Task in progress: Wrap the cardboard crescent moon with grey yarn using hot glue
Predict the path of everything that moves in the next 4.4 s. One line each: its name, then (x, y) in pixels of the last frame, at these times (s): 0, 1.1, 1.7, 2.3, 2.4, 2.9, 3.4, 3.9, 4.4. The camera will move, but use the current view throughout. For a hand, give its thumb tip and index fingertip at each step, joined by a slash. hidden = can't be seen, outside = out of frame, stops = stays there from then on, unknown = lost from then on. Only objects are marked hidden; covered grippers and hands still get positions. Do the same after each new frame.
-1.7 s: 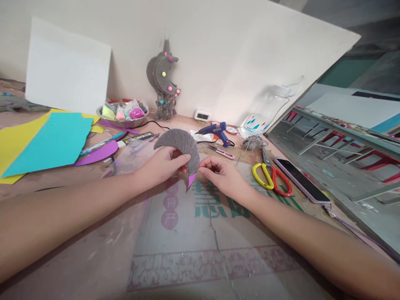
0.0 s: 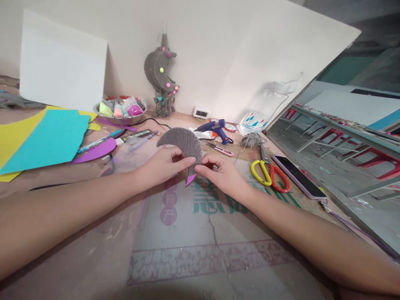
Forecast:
grey yarn strand: (198, 165) (202, 159) (212, 155) (214, 152) (214, 152) (211, 152) (203, 159) (197, 168) (198, 167)
right hand: (195, 167)/(203, 172) (200, 163)/(203, 173) (224, 143)/(219, 152) (224, 140)/(225, 147) (227, 138)/(223, 147) (220, 142)/(224, 149) (207, 158)/(208, 154) (199, 168)/(199, 168) (199, 166)/(200, 169)

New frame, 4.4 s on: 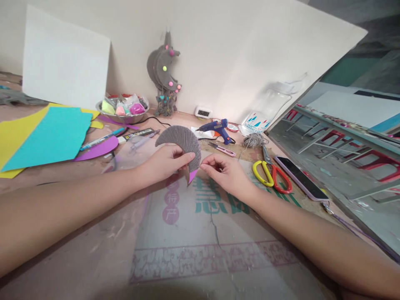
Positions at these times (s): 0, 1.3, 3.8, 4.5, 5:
grey yarn strand: (200, 167) (204, 159) hidden (199, 164) (200, 165)
right hand: (202, 165)/(202, 169) (209, 156)/(205, 155) unknown

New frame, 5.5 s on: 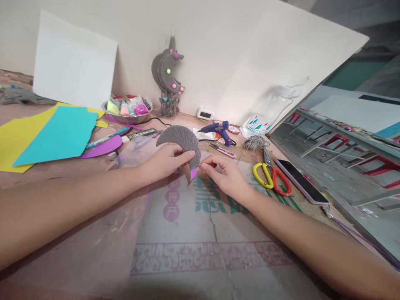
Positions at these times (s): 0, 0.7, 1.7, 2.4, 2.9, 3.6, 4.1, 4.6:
grey yarn strand: (199, 167) (202, 159) (209, 156) (224, 147) (202, 160) stops
right hand: (203, 165)/(203, 171) (207, 158)/(200, 158) (220, 148)/(213, 155) (244, 130)/(238, 139) (205, 195)/(205, 184) (331, 88)/(315, 107) (267, 130)/(267, 108) unknown

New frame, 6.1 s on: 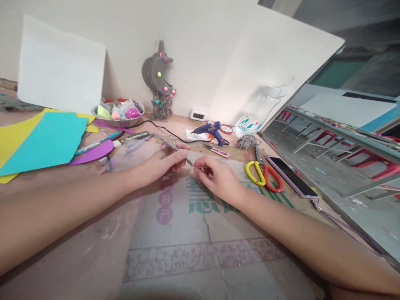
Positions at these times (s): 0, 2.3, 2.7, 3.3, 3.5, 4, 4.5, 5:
grey yarn-wrapped crescent moon: (172, 146) (173, 132) (170, 130) (171, 134) stops
blue hot glue gun: (209, 129) hidden (230, 121) (221, 165) (219, 166) stops
grey yarn strand: (194, 167) (184, 163) stops
left hand: (187, 151)/(190, 153) (186, 149)/(178, 160) (181, 145)/(178, 152) (180, 148)/(177, 156) stops

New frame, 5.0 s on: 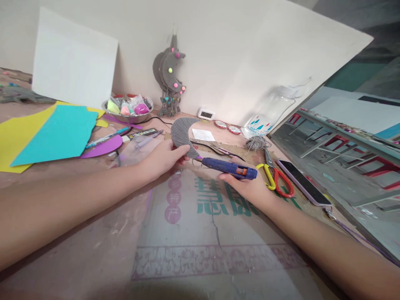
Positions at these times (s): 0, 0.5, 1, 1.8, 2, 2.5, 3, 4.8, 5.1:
blue hot glue gun: (228, 167) (228, 168) (229, 166) (230, 165) (229, 165) (230, 164) (230, 164) (222, 121) (222, 122)
left hand: (192, 149)/(190, 155) (192, 148)/(189, 155) (193, 148)/(189, 155) (192, 148)/(189, 155) (192, 148)/(189, 155) (193, 149)/(189, 155) (193, 149)/(189, 155) (194, 149)/(189, 131) (191, 147)/(194, 147)
right hand: (219, 175)/(228, 174) (220, 175)/(227, 172) (220, 173)/(227, 172) (220, 171)/(226, 169) (220, 170)/(225, 167) (221, 170)/(224, 165) (221, 169)/(224, 165) (219, 126)/(221, 129) unknown

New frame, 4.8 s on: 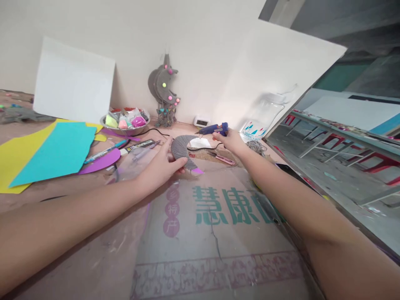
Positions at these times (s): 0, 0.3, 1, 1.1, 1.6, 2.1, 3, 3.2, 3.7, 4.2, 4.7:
grey yarn-wrapped crescent moon: (179, 147) (179, 148) (179, 142) (179, 143) (183, 144) (184, 142) (186, 145) stops
grey yarn strand: (191, 174) (191, 174) (191, 174) (200, 173) (207, 167) (207, 169) (207, 169) (207, 170) (211, 164) (206, 176) (205, 174)
left hand: (189, 159)/(184, 141) (186, 157)/(190, 156) (187, 166)/(189, 154) (189, 168)/(189, 155) (195, 173)/(188, 162) (194, 171)/(187, 161) (195, 173)/(189, 162) (197, 174)/(189, 163) (196, 175)/(189, 164) (186, 156)/(188, 166) (194, 173)/(188, 163)

